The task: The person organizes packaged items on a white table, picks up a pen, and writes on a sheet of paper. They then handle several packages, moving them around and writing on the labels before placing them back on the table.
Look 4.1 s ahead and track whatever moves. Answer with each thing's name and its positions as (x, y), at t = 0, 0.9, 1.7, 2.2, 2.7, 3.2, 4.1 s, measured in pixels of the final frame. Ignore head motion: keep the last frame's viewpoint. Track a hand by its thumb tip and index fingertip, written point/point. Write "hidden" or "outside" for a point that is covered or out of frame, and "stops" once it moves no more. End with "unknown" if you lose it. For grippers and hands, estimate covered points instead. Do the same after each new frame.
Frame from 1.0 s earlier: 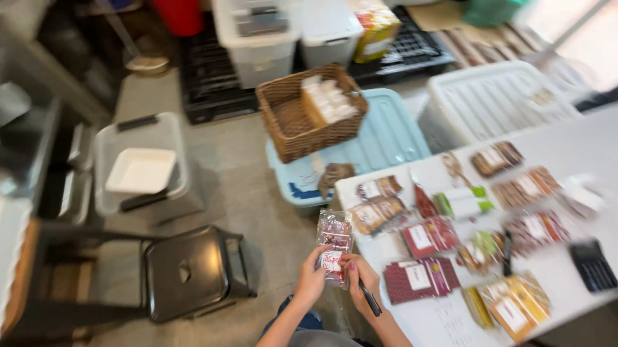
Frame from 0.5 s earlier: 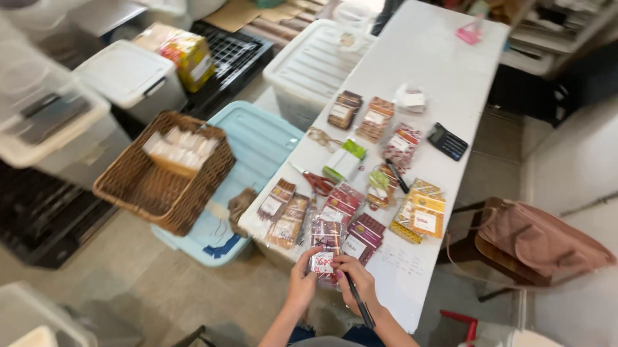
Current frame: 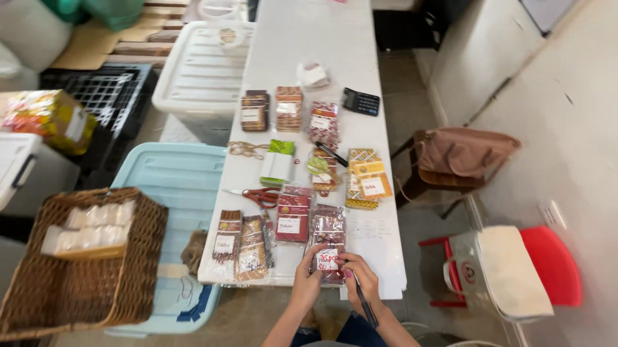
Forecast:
clear packet of maroon wrappers with red handwriting: (327, 247) (363, 239) (373, 227) (374, 226) (370, 229) (364, 240) (361, 239)
black writing pen: (364, 301) (432, 294) (405, 286) (398, 288) (396, 291) (425, 272) (419, 261)
left hand: (320, 274)/(329, 246) (352, 266)/(360, 235) (360, 260)/(369, 228) (367, 250)/(370, 224) (370, 254)/(368, 229) (366, 265)/(364, 238) (362, 266)/(358, 234)
right hand: (348, 269)/(340, 271) (437, 274)/(417, 280) (402, 260)/(392, 263) (394, 262)/(386, 262) (390, 264)/(381, 266) (431, 254)/(413, 257) (411, 238)/(403, 253)

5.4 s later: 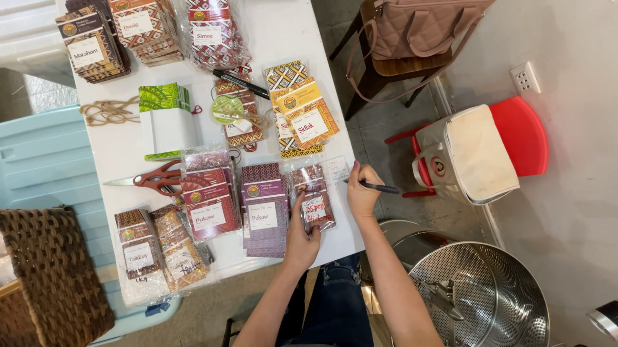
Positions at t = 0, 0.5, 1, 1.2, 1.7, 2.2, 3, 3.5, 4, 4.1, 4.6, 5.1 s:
clear packet of maroon wrappers with red handwriting: (311, 197) (309, 196) (310, 198) (310, 198) (311, 198) (311, 198) (310, 200) (309, 203) (267, 214) (257, 217) (260, 229) (274, 267)
black writing pen: (373, 186) (373, 186) (379, 187) (380, 187) (380, 187) (376, 187) (382, 187) (365, 201) (312, 203) (308, 202) (299, 218) (293, 224)
left hand: (318, 231)/(305, 192) (318, 230)/(304, 192) (316, 231)/(303, 192) (315, 230)/(303, 192) (316, 230)/(303, 192) (316, 230)/(303, 192) (316, 231)/(303, 194) (313, 235)/(300, 194) (281, 252)/(242, 206) (276, 255)/(231, 207) (268, 268)/(230, 223) (281, 289)/(273, 256)
right hand: (357, 163)/(359, 185) (361, 164)/(360, 185) (368, 164)/(365, 185) (368, 163)/(365, 185) (368, 164)/(365, 185) (364, 164)/(363, 186) (372, 166)/(368, 185) (361, 192)/(357, 195) (311, 209)/(317, 201) (309, 211)/(317, 202) (309, 212)/(301, 211) (274, 268)/(270, 263)

